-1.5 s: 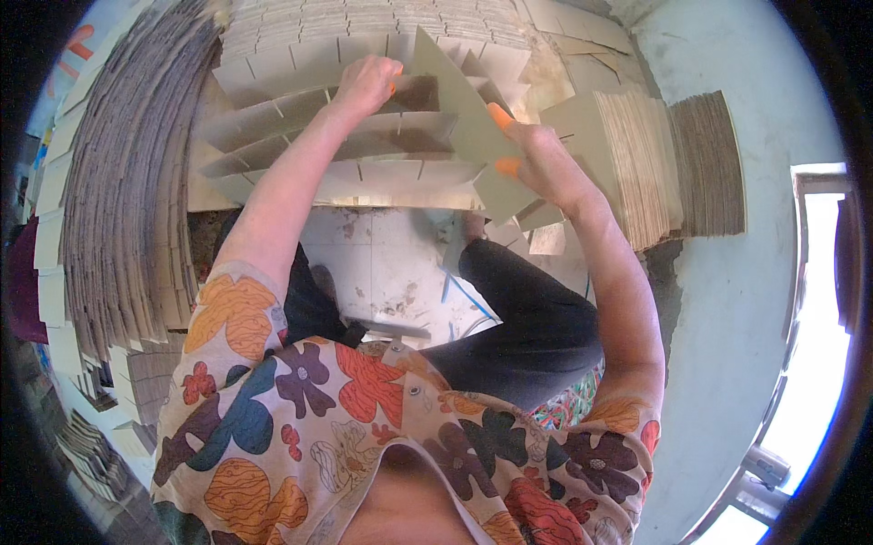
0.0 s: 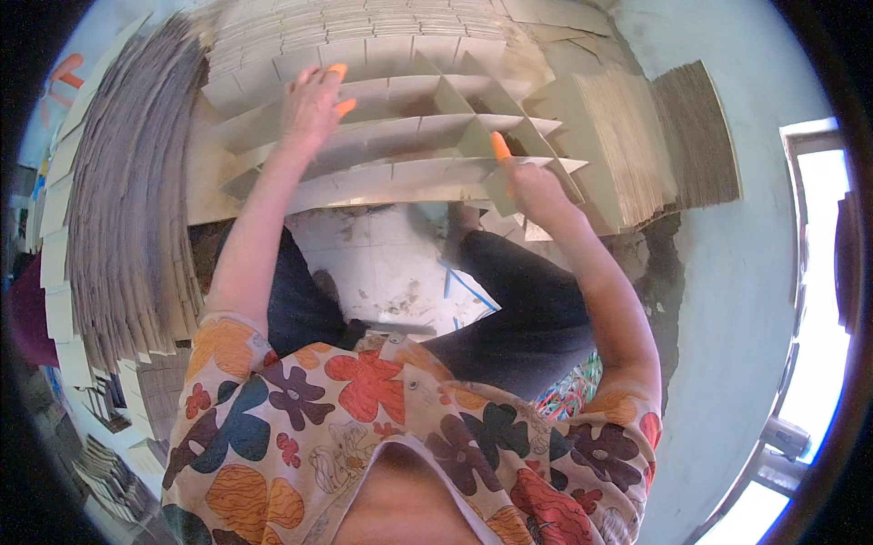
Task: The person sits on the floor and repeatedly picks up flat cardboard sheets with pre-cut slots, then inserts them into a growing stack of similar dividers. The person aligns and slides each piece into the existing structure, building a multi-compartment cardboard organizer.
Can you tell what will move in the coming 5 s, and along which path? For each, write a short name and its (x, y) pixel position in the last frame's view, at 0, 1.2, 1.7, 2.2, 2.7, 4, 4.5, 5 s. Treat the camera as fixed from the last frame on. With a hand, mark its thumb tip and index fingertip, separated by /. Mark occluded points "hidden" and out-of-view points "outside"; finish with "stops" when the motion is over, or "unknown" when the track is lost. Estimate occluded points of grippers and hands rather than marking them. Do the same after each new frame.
cardboard divider grid: (389, 136) (384, 140) (362, 143) (362, 144) (365, 134) (379, 136) stops
short slotted cardboard sheet: hidden (592, 96) (437, 103) (424, 113) (404, 110) stops
left hand: (348, 85)/(341, 72) (381, 181)/(371, 158) (390, 178)/(375, 174) (399, 176)/(391, 170) (396, 166)/(389, 161) (396, 162)/(388, 154) (338, 97)/(331, 89) (336, 97)/(332, 93)
right hand: (517, 182)/(500, 140) (615, 123)/(641, 95) (485, 127)/(486, 78) (470, 129)/(462, 92) (458, 156)/(441, 98) (459, 160)/(438, 109) (459, 182)/(442, 125) (459, 177)/(444, 121)

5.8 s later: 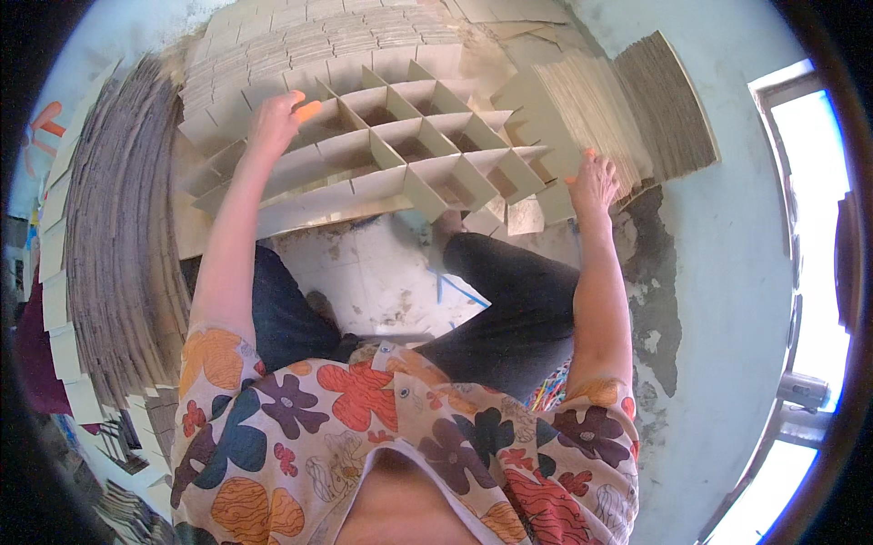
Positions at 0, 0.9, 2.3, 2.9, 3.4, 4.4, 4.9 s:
cardboard divider grid: (362, 147) (337, 165) (345, 157) (348, 153) (345, 150) (373, 144) (373, 144)
short slotted cardboard sheet: (546, 136) (493, 61) (326, 137) (331, 140) (330, 150) stops
short slotted cardboard sheet: hidden hidden hidden hidden hidden (550, 138) (606, 75)
left hand: (305, 104)/(300, 97) (315, 204)/(296, 180) (321, 191)/(321, 187) (326, 193)/(320, 185) (263, 125)/(258, 117) (269, 127)/(265, 100) (249, 194)/(235, 175)
right hand: (577, 175)/(591, 157) (528, 112)/(543, 91) (374, 173)/(365, 154) (382, 177)/(363, 149) (387, 192)/(365, 159) (575, 169)/(592, 149) (608, 135)/(626, 135)

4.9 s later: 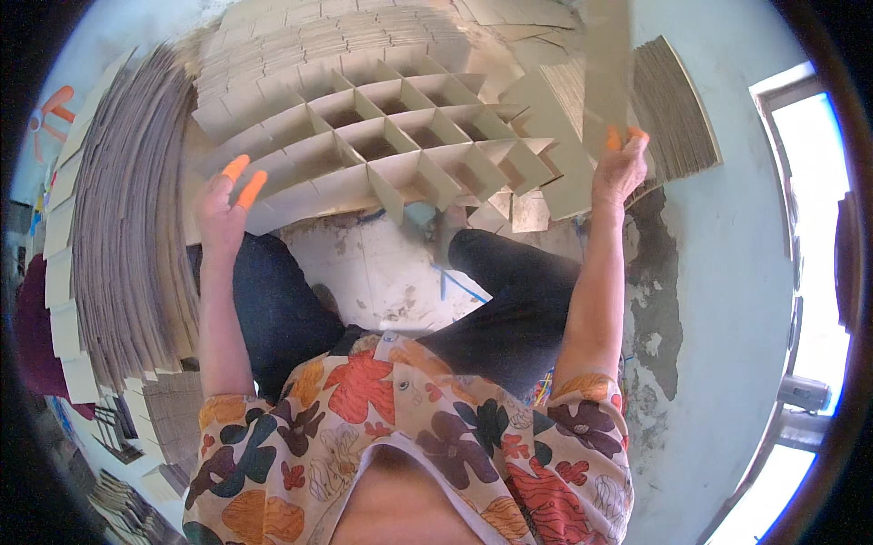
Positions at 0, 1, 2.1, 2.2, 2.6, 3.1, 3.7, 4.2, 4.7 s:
cardboard divider grid: (379, 139) (352, 143) (353, 142) (353, 140) (351, 143) (363, 140) stops
short slotted cardboard sheet: (607, 75) (305, 130) (289, 132) (285, 135) (291, 153) (298, 167) stops
short slotted cardboard sheet: hidden hidden hidden hidden hidden hidden (552, 135) (524, 44) (264, 137)
left hand: (258, 181)/(246, 162) (295, 196)/(289, 191) (301, 195)/(295, 189) (300, 196)/(294, 189) (301, 195)/(295, 187) (299, 201)/(289, 179) (287, 203)/(277, 181) (263, 208)/(249, 189) (262, 211)/(256, 201)
right hand: (609, 133)/(626, 134) (342, 142)/(331, 115) (330, 156)/(335, 146) (330, 157)/(332, 146) (329, 178)/(327, 169) (525, 117)/(524, 100) (580, 169)/(595, 156) (545, 96)/(578, 63) (296, 155)/(279, 112)

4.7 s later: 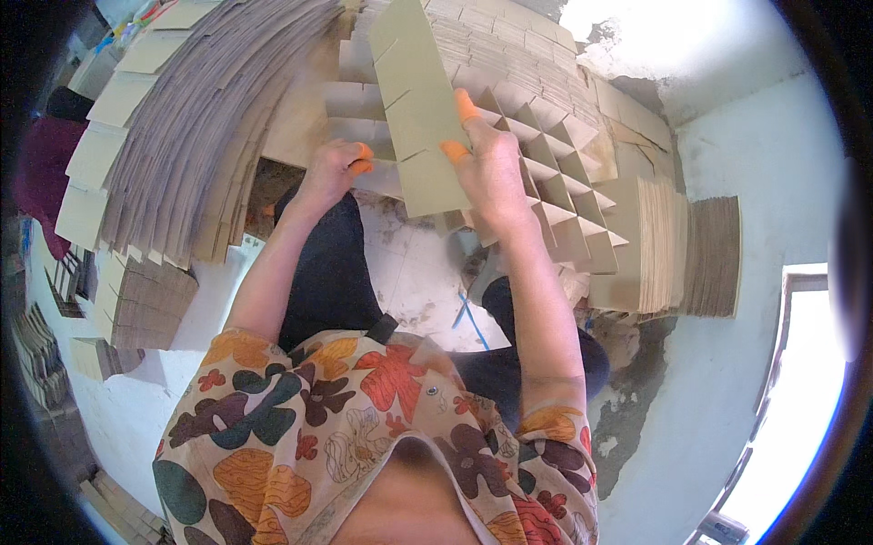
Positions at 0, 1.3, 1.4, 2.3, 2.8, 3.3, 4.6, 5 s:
cardboard divider grid: (484, 163) (477, 160) (479, 152) (462, 177) (186, 33) (135, 59) hidden hidden
short slotted cardboard sheet: (419, 109) (382, 140) (379, 135) hidden hidden hidden hidden hidden
short slotted cardboard sheet: (618, 243) (618, 243) (618, 243) (618, 243) (618, 243) (612, 240) (654, 184) (638, 156)
left hand: (365, 168)/(366, 157) (372, 164)/(370, 149) (371, 172)/(374, 140) (413, 134)/(420, 124) (231, 27)/outside (156, 70)/(157, 56) (469, 82)/(469, 58) (531, 114)/(540, 95)
right hand: (454, 146)/(462, 101) (389, 172)/(401, 155) (428, 138)/(448, 123) (492, 193)/(485, 169) (603, 213)/(610, 194) (633, 264)/(644, 258) (650, 214)/(661, 217) (627, 197)/(652, 190)

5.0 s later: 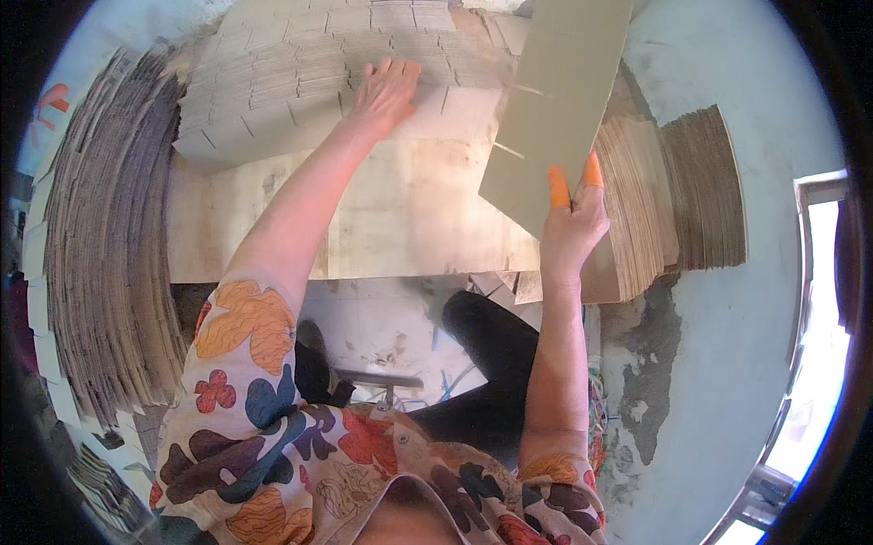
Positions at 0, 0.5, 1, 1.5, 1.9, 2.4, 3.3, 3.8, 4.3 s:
short slotted cardboard sheet: (557, 109) (533, 121) (511, 124) (503, 131) (501, 132) (494, 128) (493, 128) (484, 129) (486, 137)
long slotted cardboard strip: (334, 123) (344, 148) (352, 196) (347, 213) (358, 222) (395, 218) (394, 221) (389, 222) (384, 225)
long slotted cardboard strip: hidden hidden (341, 112) (341, 112) (341, 112) (336, 112) (340, 139) (341, 160) (358, 168)
left hand: (409, 103)/(410, 75) (419, 124)/(427, 117) (448, 173)/(463, 167) (439, 187)/(450, 177) (456, 208)/(465, 199) (419, 103)/(408, 80) (430, 113)/(430, 111) (421, 126)/(424, 123) (429, 133)/(434, 125)
right hand: (558, 174)/(593, 151) (538, 179)/(574, 150) (511, 187)/(546, 146) (503, 200)/(538, 151) (498, 204)/(526, 161) (502, 218)/(524, 161) (498, 215)/(523, 157) (494, 215)/(516, 160) (495, 219)/(512, 167)

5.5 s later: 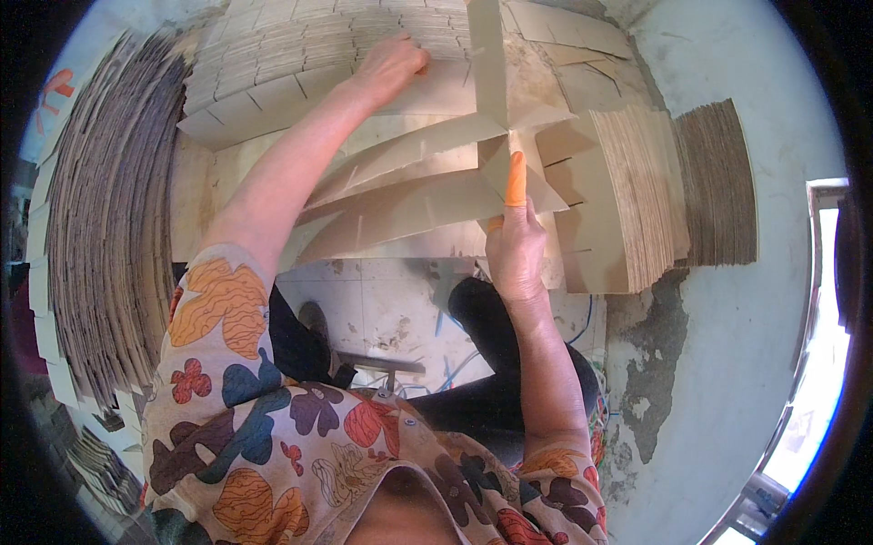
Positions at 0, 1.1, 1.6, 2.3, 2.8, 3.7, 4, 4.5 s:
short slotted cardboard sheet: (491, 123) (519, 143) (528, 154) (509, 194) (502, 223) (502, 223) (502, 223) hidden
long slotted cardboard strip: (396, 211) (400, 228) (399, 229) (390, 229) (384, 227) stops
long slotted cardboard strip: (389, 157) (394, 181) (393, 180) (384, 183) (368, 175) stops
long slotted cardboard strip: (327, 98) (344, 110) (350, 107) (355, 146) stops
short slotted cardboard sheet: (584, 202) (584, 202) (584, 202) (584, 202) (584, 202) (670, 143) (539, 166) (502, 163)
left hand: (417, 66)/(421, 62) (428, 72)/(429, 70) (444, 78)/(443, 69) (427, 131)/(422, 115) (342, 221)/(336, 194) (359, 229)/(350, 210) (373, 234)/(370, 223) (380, 239)/(374, 227)
right hand: (500, 221)/(519, 163) (518, 241)/(532, 177) (521, 239)/(539, 177) (532, 231)/(521, 196) (614, 238)/(640, 221) (656, 210)/(670, 203) (593, 213)/(610, 204) (551, 216)/(566, 202)

